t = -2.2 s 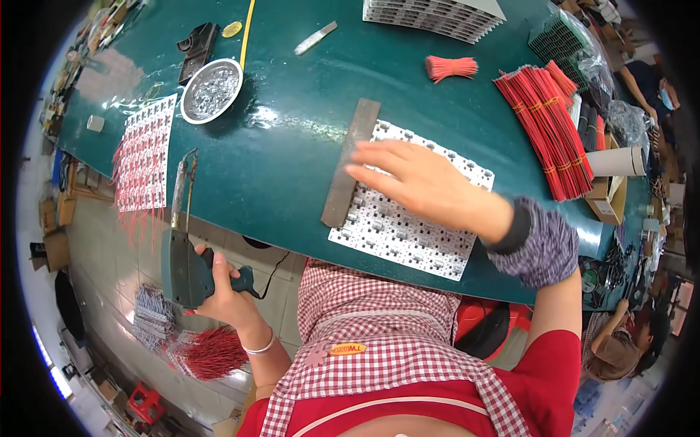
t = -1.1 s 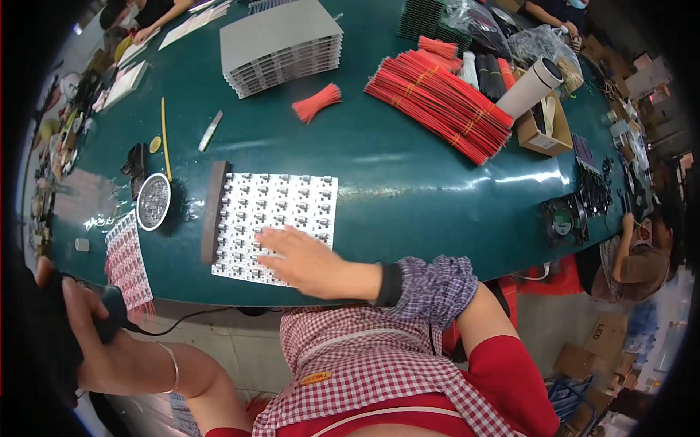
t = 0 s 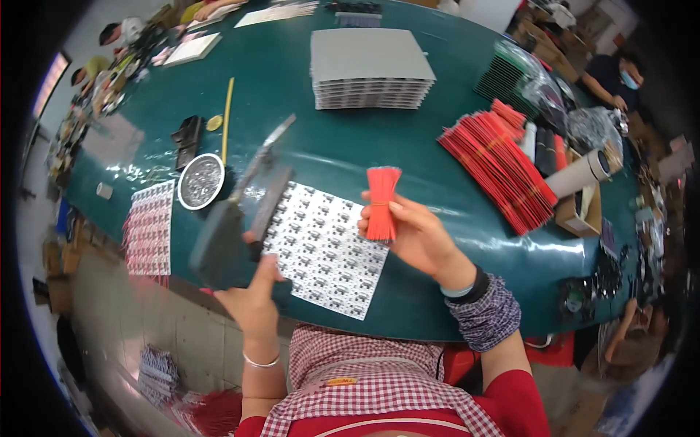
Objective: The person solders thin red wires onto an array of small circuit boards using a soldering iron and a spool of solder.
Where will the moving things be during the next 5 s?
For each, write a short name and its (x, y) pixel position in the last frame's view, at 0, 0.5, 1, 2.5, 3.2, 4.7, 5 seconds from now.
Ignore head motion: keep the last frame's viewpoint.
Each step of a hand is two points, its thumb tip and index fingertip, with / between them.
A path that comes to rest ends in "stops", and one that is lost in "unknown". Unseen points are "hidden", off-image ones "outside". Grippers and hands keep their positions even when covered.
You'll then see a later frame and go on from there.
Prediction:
green soldering gun: (221, 240) (346, 254) (369, 267) (188, 264) (193, 261) (161, 140) (162, 195)
bundle of short red wires: (382, 203) (413, 265) (409, 285) (443, 179) (433, 184) stops
yellow rubber band: (381, 204) (407, 261) (396, 278) (223, 258) (231, 256) (207, 142) (263, 122)
left hand: (269, 255)/(243, 233) (382, 279)/(372, 260) (378, 285)/(375, 263) (224, 265)/(205, 250) (229, 261)/(208, 245) (193, 154)/(182, 146) (199, 205)/(186, 190)
right hand: (393, 204)/(366, 194) (425, 244)/(384, 251) (393, 291)/(379, 275) (436, 192)/(447, 174) (428, 198)/(439, 171) (432, 209)/(431, 189) (443, 200)/(444, 186)

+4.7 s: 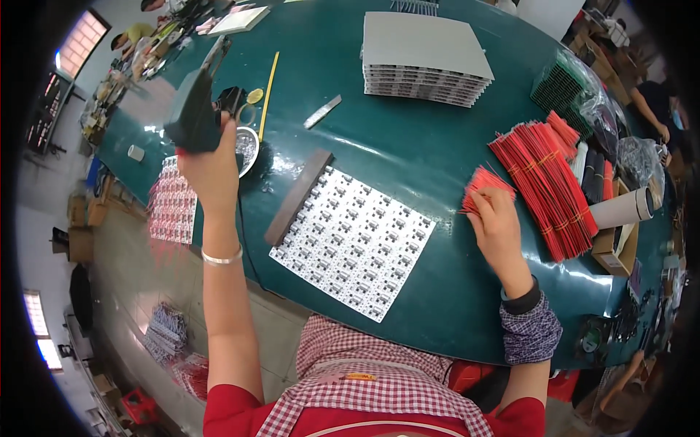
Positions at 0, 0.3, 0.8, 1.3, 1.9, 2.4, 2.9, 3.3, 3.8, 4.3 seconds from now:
green soldering gun: (195, 109) (190, 166) (262, 256) (281, 267) (302, 269) (352, 274) (365, 271) (368, 271) (354, 273) (354, 275)
yellow rubber band: (246, 114) (308, 99) stops
small bunch of thin red wires: hidden hidden hidden hidden (463, 210) (434, 230) stops
left hand: (228, 125)/(217, 117) (229, 180)/(218, 162) (298, 274)/(277, 250) (320, 290)/(297, 260) (341, 293)/(323, 262) (369, 294)/(361, 273) (382, 287)/(373, 277) (382, 287)/(375, 277) (372, 292)/(363, 274) (372, 295)/(362, 279)
right hand: (474, 216)/(476, 195) (486, 208)/(490, 195) (483, 202)/(482, 201) (483, 199)/(480, 195) (470, 220)/(467, 212) (441, 241)/(438, 231) (442, 241)/(439, 230) (441, 241)/(439, 231) (442, 242)/(440, 230) (438, 248)/(439, 238)

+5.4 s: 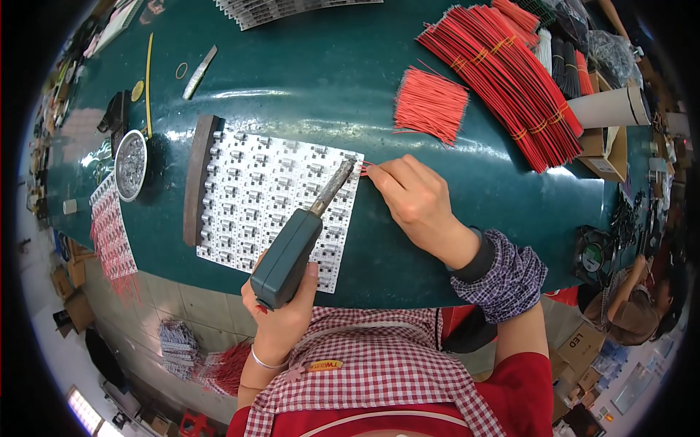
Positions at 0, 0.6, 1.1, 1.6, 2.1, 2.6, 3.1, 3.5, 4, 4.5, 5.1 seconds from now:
green soldering gun: (289, 253) (288, 253) (291, 252) (295, 252) (300, 255) (299, 257) (310, 255) (297, 261) (292, 265) (290, 267) (300, 262)
small bunch of thin red wires: (365, 170) (364, 169) (366, 170) (365, 172) (365, 173) (368, 178) (368, 175) (369, 176) (390, 187) (365, 185) (363, 186)
left hand: (314, 267)/(296, 253) (311, 266)/(295, 256) (314, 265)/(300, 253) (316, 264)/(304, 253) (316, 266)/(307, 261) (314, 268)/(306, 257) (318, 266)/(307, 263) (314, 267)/(305, 262) (310, 271)/(299, 262) (310, 276)/(300, 266) (311, 274)/(304, 271)
right hand: (383, 182)/(376, 171) (383, 182)/(372, 167) (380, 180)/(375, 171) (380, 181)/(375, 172) (380, 182)/(374, 173) (383, 185)/(378, 176) (383, 187)/(379, 176) (386, 187)/(380, 176) (405, 195)/(402, 189) (380, 191)/(377, 187) (380, 191)/(374, 186)

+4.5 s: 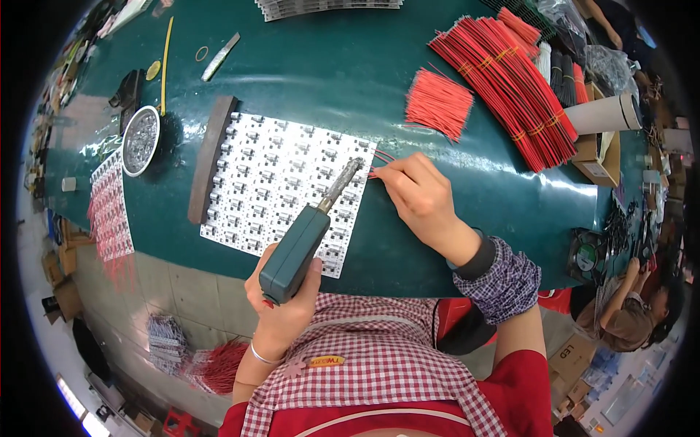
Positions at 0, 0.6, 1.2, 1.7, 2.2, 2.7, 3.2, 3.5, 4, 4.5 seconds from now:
green soldering gun: (296, 249) (305, 246) (292, 256) (297, 255) (305, 252) (309, 253) (289, 266) (289, 270) (300, 264) (299, 265)
small bunch of thin red wires: (373, 174) (371, 175) (371, 174) (369, 178) (368, 177) (367, 177) (367, 180) (366, 191) stops
left hand: (315, 260)/(306, 249) (316, 259)/(309, 255) (310, 264)/(303, 253) (312, 264)/(305, 252) (317, 264)/(308, 259) (317, 266)/(307, 266) (308, 275)/(298, 260) (306, 278)/(297, 266) (312, 274)/(306, 271) (310, 274)/(305, 273)

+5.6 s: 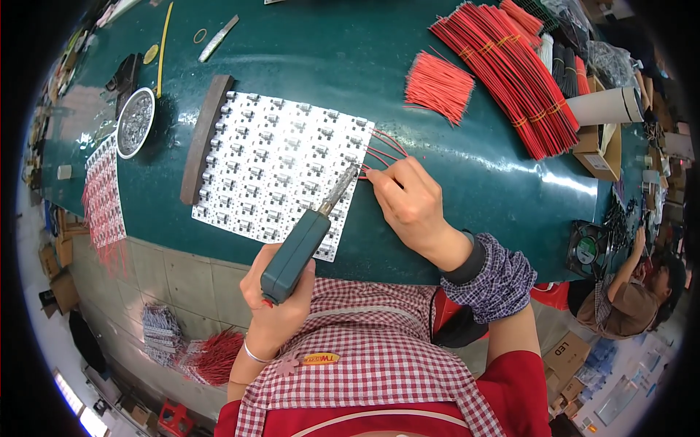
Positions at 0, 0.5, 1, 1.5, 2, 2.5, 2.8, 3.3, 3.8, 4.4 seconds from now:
green soldering gun: (296, 251) (302, 252) (288, 262) (291, 261) (295, 263) (300, 264) (293, 265) (290, 270) (298, 269) (291, 276)
small bunch of thin red wires: (364, 174) (365, 174) (366, 175) (368, 200) (360, 187) stops
left hand: (307, 262)/(299, 254) (309, 265)/(302, 261) (304, 272)/(297, 260) (304, 270)/(297, 257) (304, 274)/(298, 266) (305, 275)/(299, 272) (304, 278)/(298, 273) (303, 280)/(295, 268) (305, 277)/(297, 272) (306, 284)/(298, 277)

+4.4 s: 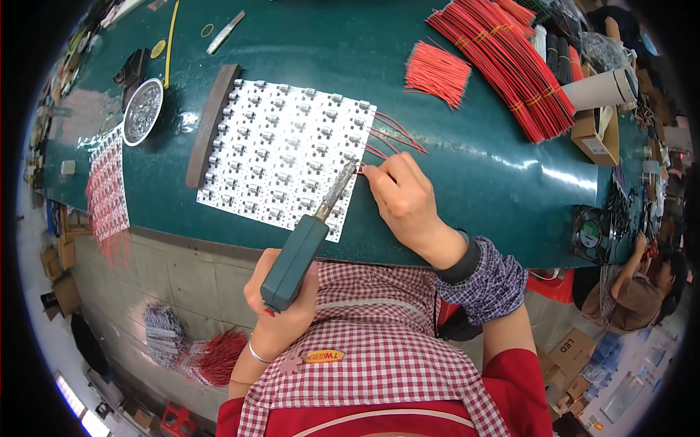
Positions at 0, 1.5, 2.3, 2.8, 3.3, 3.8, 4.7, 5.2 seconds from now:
green soldering gun: (295, 258) (295, 264) (291, 268) (301, 270) (281, 274) (262, 266) (251, 257) (247, 258)
small bunch of thin red wires: (361, 169) (359, 180) (360, 183) (359, 182) (360, 180) (395, 166) stops
left hand: (311, 266)/(303, 258) (306, 272)/(299, 268) (304, 277)/(297, 266) (309, 282)/(299, 272) (302, 280)/(295, 268) (290, 270)/(275, 258) (275, 259)/(259, 247) (275, 262)/(263, 250)
right hand: (373, 178)/(369, 170) (370, 189)/(367, 186) (371, 193)/(367, 188) (370, 193)/(365, 188) (369, 191)/(367, 187) (383, 189)/(383, 167) (439, 133)/(442, 142) (471, 187)/(464, 185)

